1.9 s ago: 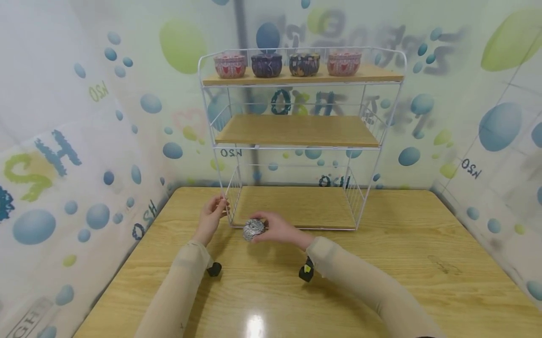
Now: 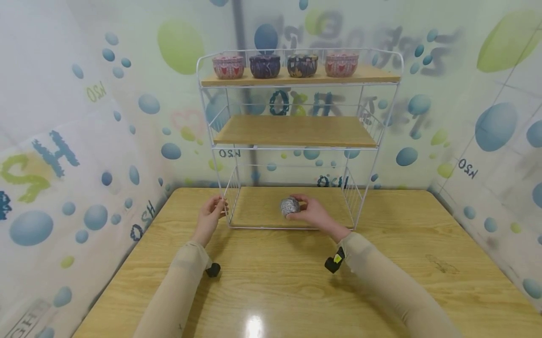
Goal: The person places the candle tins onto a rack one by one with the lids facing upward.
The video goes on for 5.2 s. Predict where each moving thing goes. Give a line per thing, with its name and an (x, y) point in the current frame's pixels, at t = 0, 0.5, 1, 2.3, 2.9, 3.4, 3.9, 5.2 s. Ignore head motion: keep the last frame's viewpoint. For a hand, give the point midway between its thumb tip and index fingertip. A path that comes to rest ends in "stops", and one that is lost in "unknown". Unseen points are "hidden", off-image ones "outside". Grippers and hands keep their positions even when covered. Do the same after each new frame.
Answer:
gray patterned candle tin: (290, 207) (292, 200) (295, 196) (301, 195) (304, 194) (303, 195) (309, 188) (343, 157)
right hand: (284, 206) (286, 199) (289, 196) (298, 195) (300, 194) (300, 194) (304, 187) (338, 155)

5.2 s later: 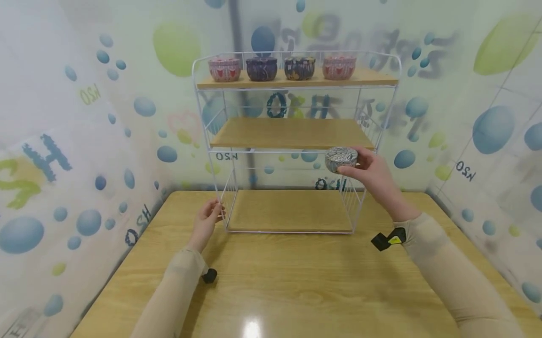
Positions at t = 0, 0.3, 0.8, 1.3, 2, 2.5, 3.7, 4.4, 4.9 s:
gray patterned candle tin: (341, 160) (351, 145) (372, 113) (389, 88) (390, 68) (387, 63) (377, 68) stops
right hand: (336, 158) (347, 142) (364, 112) (386, 81) (390, 61) (383, 56) (375, 59) stops

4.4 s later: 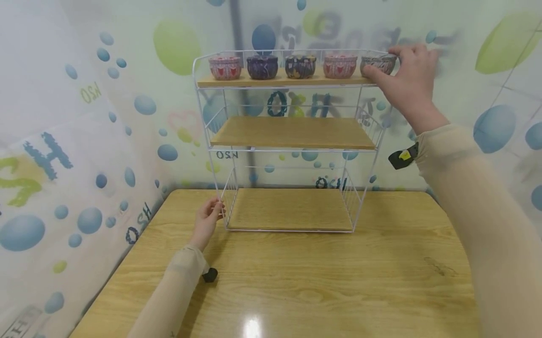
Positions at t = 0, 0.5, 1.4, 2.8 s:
left hand: (217, 203) (217, 201) (216, 200) (207, 198)
right hand: (375, 56) (375, 56) (376, 57) (406, 100)

